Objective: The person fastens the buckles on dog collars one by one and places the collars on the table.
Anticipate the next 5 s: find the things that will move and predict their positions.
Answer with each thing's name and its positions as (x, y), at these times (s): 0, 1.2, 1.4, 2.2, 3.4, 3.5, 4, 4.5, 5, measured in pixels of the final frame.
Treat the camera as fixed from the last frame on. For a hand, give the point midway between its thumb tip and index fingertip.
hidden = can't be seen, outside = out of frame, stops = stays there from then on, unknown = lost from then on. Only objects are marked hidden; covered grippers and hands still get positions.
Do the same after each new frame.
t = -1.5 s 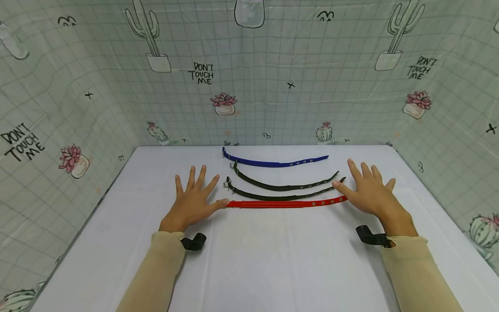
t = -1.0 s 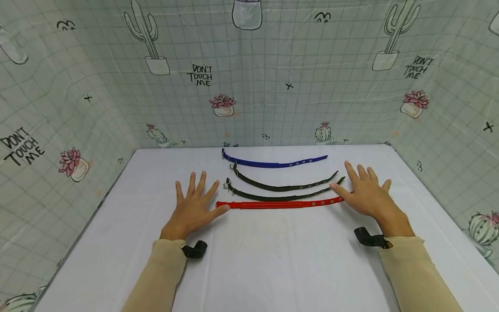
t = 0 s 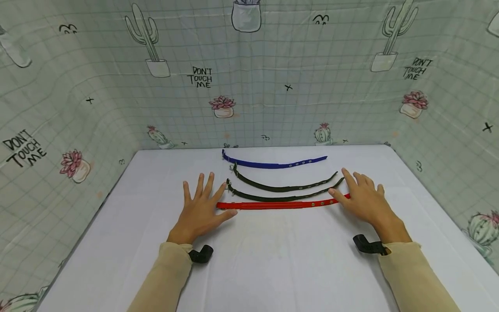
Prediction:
left hand: (233, 196) (236, 205) (236, 206) (236, 206) (239, 204) (239, 203) (239, 188) (236, 176) (233, 173)
right hand: (336, 179) (340, 192) (339, 193) (338, 198) (340, 183) (339, 182) (336, 178) (326, 171) (317, 170)

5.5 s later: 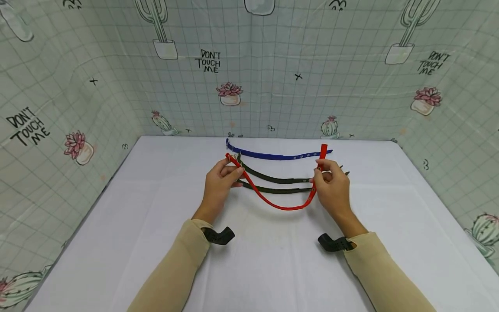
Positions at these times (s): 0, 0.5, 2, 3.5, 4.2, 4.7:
red dog collar: (285, 209) (282, 215) (282, 187) (286, 186) (280, 207) (275, 206)
left hand: (240, 163) (248, 167) (234, 163) (225, 159) (224, 160) (226, 163)
right hand: (316, 165) (315, 162) (338, 166) (342, 174) (318, 171) (311, 166)

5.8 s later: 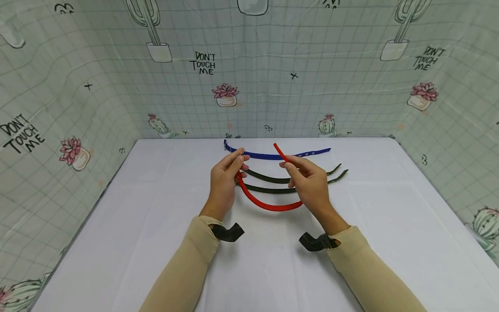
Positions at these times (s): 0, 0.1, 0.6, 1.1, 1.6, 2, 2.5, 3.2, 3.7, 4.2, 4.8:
red dog collar: (275, 208) (276, 209) (277, 210) (277, 212) (278, 212) (278, 212) (279, 216) (278, 219) (278, 215) (279, 212) (282, 210)
left hand: (245, 153) (246, 154) (255, 159) (259, 161) (260, 164) (267, 169) (270, 168) (273, 170) (274, 167) (269, 163) (268, 164)
right hand: (286, 161) (284, 164) (274, 172) (273, 173) (274, 175) (275, 172) (275, 170) (274, 175) (273, 177) (276, 177) (279, 176)

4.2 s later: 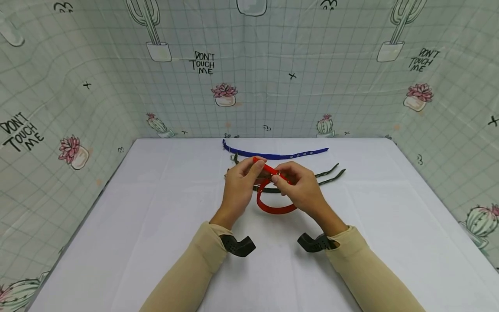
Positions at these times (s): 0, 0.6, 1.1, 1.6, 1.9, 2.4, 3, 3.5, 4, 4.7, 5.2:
red dog collar: (278, 211) (281, 209) (281, 207) (283, 204) (281, 205) (272, 209) (273, 218) (271, 218) (269, 218) (262, 212) (260, 211)
left hand: (268, 162) (267, 162) (260, 160) (254, 156) (275, 168) (281, 173) (285, 176) (282, 175) (282, 177) (277, 173) (275, 171)
right hand: (275, 175) (277, 175) (279, 176) (283, 176) (288, 169) (286, 167) (290, 156) (295, 153) (299, 150) (294, 156) (290, 161)

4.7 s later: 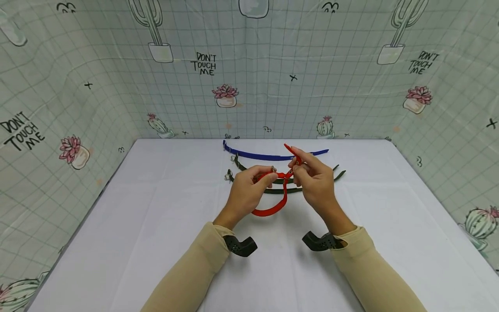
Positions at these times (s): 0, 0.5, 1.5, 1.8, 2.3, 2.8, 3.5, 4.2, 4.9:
red dog collar: (264, 213) (261, 212) (260, 211) (260, 211) (260, 209) (266, 213) (277, 213) (281, 213) (281, 214)
left hand: (278, 174) (276, 171) (276, 172) (276, 171) (274, 169) (275, 172) (266, 165) (260, 161) (263, 162)
right hand: (295, 157) (292, 162) (289, 170) (288, 170) (282, 168) (278, 174) (285, 169) stops

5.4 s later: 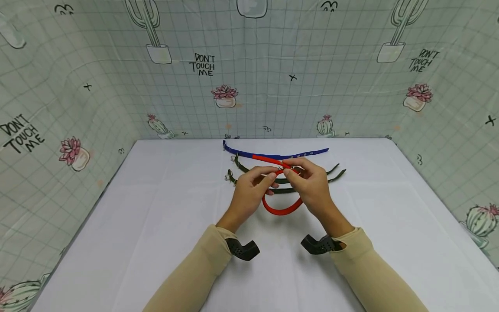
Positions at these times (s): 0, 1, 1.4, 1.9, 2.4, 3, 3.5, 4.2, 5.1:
red dog collar: (280, 212) (281, 213) (279, 214) (273, 215) (271, 216) (270, 219) (270, 220) (267, 222) (269, 215)
right hand: (284, 166) (287, 167) (288, 168) (285, 169) (284, 169) (288, 173) (289, 175) (287, 178) (291, 175)

